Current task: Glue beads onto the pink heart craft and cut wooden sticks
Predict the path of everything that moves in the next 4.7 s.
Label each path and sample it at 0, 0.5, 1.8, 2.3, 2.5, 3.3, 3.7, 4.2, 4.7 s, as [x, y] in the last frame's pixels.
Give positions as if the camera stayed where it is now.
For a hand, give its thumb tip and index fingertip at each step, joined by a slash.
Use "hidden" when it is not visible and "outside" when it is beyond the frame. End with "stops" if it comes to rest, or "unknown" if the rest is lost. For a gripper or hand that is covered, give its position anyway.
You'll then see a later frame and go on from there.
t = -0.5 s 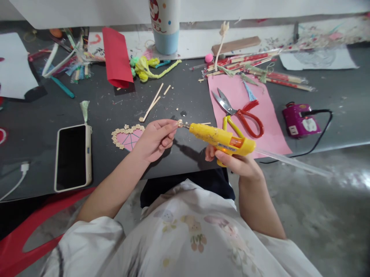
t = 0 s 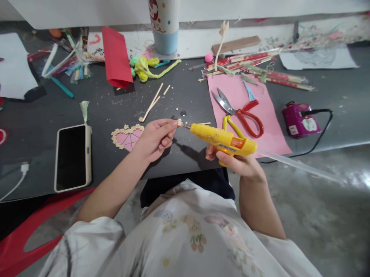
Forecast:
yellow hot glue gun: [224, 140] [231, 116] stops
small flower cluster of wooden beads: [179, 122] [175, 118] [173, 117] [176, 119] [177, 119] [178, 119] [177, 119] [179, 121] [179, 124]
tiny wooden bead: [186, 123] [186, 123] [187, 119] [178, 119] [178, 119] [184, 118] [180, 120] [178, 122] [178, 125]
left hand: [182, 124]/[175, 128] [178, 120]/[174, 123] [174, 118]/[173, 122] [178, 120]/[173, 125] [177, 119]/[174, 125] [178, 118]/[175, 121] [179, 118]/[176, 124] [181, 120]/[178, 126] [182, 124]/[175, 128]
right hand: [215, 153]/[210, 156] [235, 127]/[237, 120] [191, 120]/[188, 122] [181, 119]/[180, 121] [181, 120]/[181, 121] [185, 119]/[186, 118] [183, 120]/[185, 120] [182, 122]/[182, 124] [183, 124]/[183, 127]

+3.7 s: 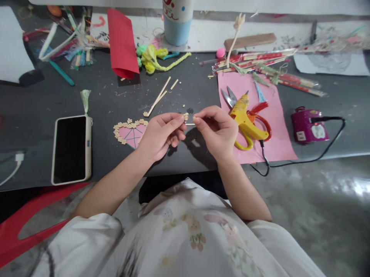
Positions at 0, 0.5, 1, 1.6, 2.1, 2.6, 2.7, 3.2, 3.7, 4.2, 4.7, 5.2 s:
small flower cluster of wooden beads: [186, 116] [188, 119] [189, 121] [189, 120] [191, 123] [191, 123] [191, 123] [192, 125] [193, 129] [193, 129] [194, 126] [190, 126]
tiny wooden bead: [194, 118] [191, 120] [191, 123] [193, 123] [195, 124] [196, 125] [196, 125] [197, 126] [197, 131] [197, 132] hidden hidden
left hand: [189, 116]/[185, 121] [191, 118]/[186, 123] [191, 122]/[183, 126] [191, 120]/[185, 120] [190, 125]/[188, 123] [193, 125]/[186, 125] [194, 125]/[187, 126] [197, 124]/[187, 128] [199, 130]/[188, 132] [199, 130]/[189, 133] [195, 125]/[190, 129] [196, 125]/[189, 128]
right hand: [194, 118]/[195, 118] [192, 120]/[191, 122] [192, 122]/[192, 125] [193, 125]/[194, 124] [195, 127]/[194, 127] [194, 127]/[194, 127] [194, 126]/[194, 128] [196, 127]/[194, 121] [196, 131]/[193, 127] [196, 133]/[193, 131] [196, 130]/[194, 127] [202, 129]/[199, 122]

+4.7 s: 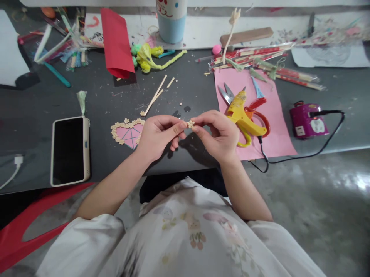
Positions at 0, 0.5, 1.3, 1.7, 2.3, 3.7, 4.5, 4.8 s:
yellow hot glue gun: [241, 115] [241, 115] [237, 112] [259, 112] [244, 131] [240, 132] [242, 115] [245, 114]
small flower cluster of wooden beads: [190, 124] [186, 124] [186, 121] [185, 119] [186, 117] [187, 120] [172, 107] [179, 113]
left hand: [191, 123]/[186, 127] [192, 123]/[186, 126] [189, 122]/[183, 126] [190, 121]/[183, 125] [188, 121]/[183, 124] [188, 123]/[184, 126] [174, 108]/[172, 112] [181, 115]/[178, 119]
right hand: [192, 127]/[190, 125] [198, 127]/[195, 120] [239, 125]/[244, 116] [250, 128]/[252, 119] [241, 142]/[223, 143] [237, 142]/[222, 148] [241, 124]/[247, 110] [209, 96]/[207, 97]

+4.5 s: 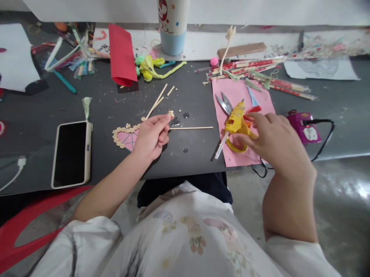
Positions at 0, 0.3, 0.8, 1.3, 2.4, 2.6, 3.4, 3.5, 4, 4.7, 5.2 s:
small flower cluster of wooden beads: [171, 114] [178, 120] [176, 119] [174, 116] [165, 111] [157, 109] [184, 127] stops
tiny wooden bead: [180, 110] [180, 110] [178, 110] [180, 103] hidden hidden [192, 131] [191, 130] [188, 128] [187, 128] [185, 127]
left hand: [173, 115]/[172, 118] [180, 122]/[177, 125] [179, 121]/[176, 125] [176, 118]/[173, 122] [168, 113]/[167, 116] [160, 107]/[160, 112] [185, 129]/[180, 132] stops
right hand: [237, 131]/[242, 117] [207, 104]/[205, 105] [182, 108]/[180, 111] [182, 104]/[181, 108] [201, 96]/[197, 97] [213, 102]/[212, 102] [191, 134]/[193, 131] [191, 133]/[193, 131] [191, 131]/[190, 128] [190, 131]/[190, 127] [187, 131]/[197, 125]

